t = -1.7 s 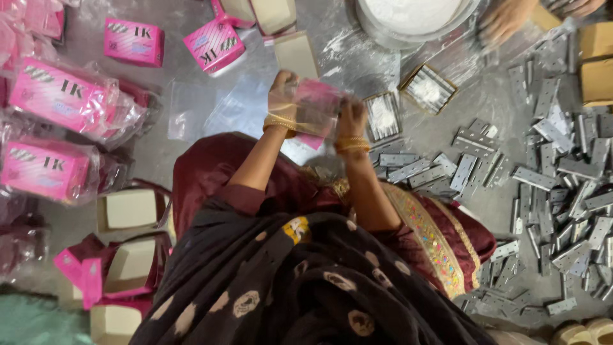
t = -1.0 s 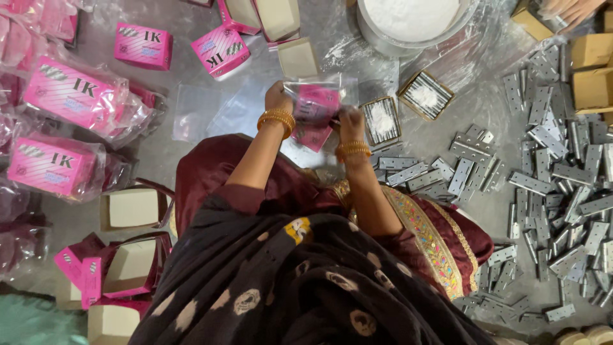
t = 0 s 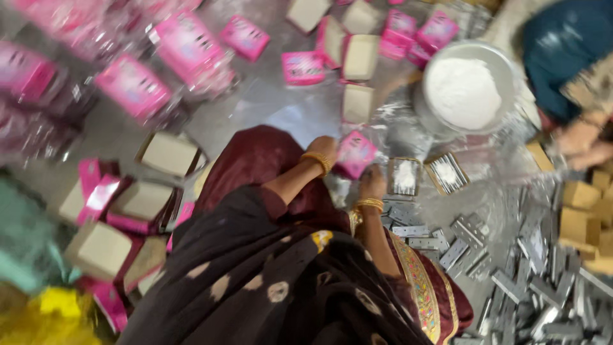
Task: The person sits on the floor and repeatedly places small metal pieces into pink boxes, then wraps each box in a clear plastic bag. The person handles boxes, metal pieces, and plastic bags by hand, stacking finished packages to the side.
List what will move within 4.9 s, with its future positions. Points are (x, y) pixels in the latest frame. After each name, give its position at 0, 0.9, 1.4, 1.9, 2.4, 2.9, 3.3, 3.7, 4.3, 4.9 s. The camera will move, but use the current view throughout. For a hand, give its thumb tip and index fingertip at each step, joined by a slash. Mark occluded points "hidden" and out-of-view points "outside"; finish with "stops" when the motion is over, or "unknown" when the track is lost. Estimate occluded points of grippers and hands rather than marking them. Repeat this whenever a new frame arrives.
clear plastic bag: (354, 153) (366, 153) (337, 134) (162, 84) (153, 114) stops
stack of pink boxes: (354, 153) (363, 159) (331, 135) (129, 85) (165, 102) stops
cardboard tray of metal hinges: (404, 177) (411, 180) (403, 177) (403, 177) (403, 177) (415, 177) (381, 162) (366, 158) (361, 148) hidden
pink box lid: (356, 103) (356, 103) (356, 103) (356, 103) (356, 103) (356, 103) (356, 103) (396, 117) (369, 164) (366, 154)
left hand: (339, 149)/(332, 152) (365, 174)/(377, 148) (356, 133)/(348, 128) (177, 79)/(165, 71) (274, 93)/(262, 91) (304, 118)/(302, 120) (333, 115)/(338, 107) (370, 138)/(369, 136) (362, 130)/(358, 126) (364, 124)/(358, 136)
right hand: (368, 173)/(368, 170) (392, 172)/(387, 171) (401, 198)/(398, 196) (400, 207)/(396, 206) (403, 204)/(404, 206) (392, 186)/(430, 178) (365, 173)/(403, 151) (397, 160)/(418, 143) (352, 182)/(392, 157) (347, 153)/(391, 127)

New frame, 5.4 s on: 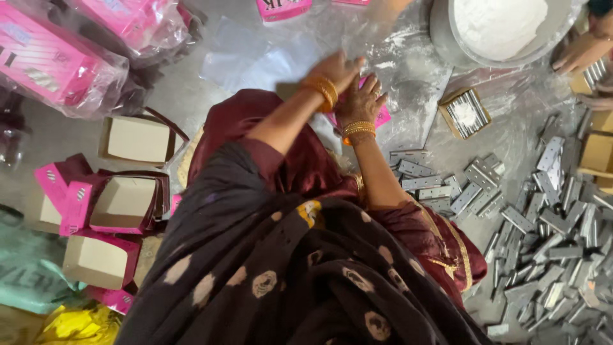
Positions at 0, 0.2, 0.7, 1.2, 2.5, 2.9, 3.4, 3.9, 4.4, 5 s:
pink box lid: (362, 98) (363, 112) (363, 112) hidden hidden hidden hidden hidden hidden hidden
cardboard tray of metal hinges: (465, 114) (465, 114) (462, 129) (376, 87) hidden hidden hidden hidden hidden hidden
pink box lid: (284, 8) (294, 4) (310, 1) (374, 40) (378, 88) (376, 90) (377, 91) (371, 91) (374, 97) (375, 103)
left hand: (359, 58)/(341, 54) (293, 16)/(294, 2) (312, 22)/outside (362, 73)/(354, 19) (369, 51)/(361, 57) (361, 49)/(359, 49) (342, 86)/(348, 77) (346, 91)/(346, 83) (333, 87)/(344, 83) (335, 84)/(346, 79)
right hand: (333, 104)/(358, 62) (379, 101)/(415, 67) (440, 138)/(484, 131) (356, 107)/(402, 79) (353, 91)/(405, 49) (344, 87)/(380, 55) (346, 88)/(396, 49) (346, 85)/(394, 48) (343, 79)/(375, 43) (348, 81)/(364, 43)

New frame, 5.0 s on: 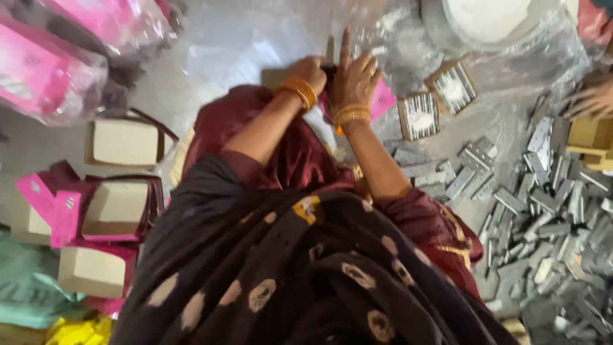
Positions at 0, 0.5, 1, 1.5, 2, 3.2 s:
pink box lid: (367, 93) (394, 89) (394, 89) hidden hidden hidden
cardboard tray of metal hinges: (420, 116) (420, 116) (417, 105) (373, 69) (382, 81) hidden
pink box lid: hidden outside outside (366, 3) (420, 95) (382, 77)
left hand: (325, 72)/(335, 66) outside (314, 36)/(317, 30) (349, 16)/(341, 0) (411, 73)/(408, 60) (373, 20)/(363, 17)
right hand: (339, 68)/(353, 27) (386, 99)/(429, 72) (405, 115)/(448, 112) (355, 89)/(420, 45) (392, 120)/(455, 86) (352, 62)/(398, 12)

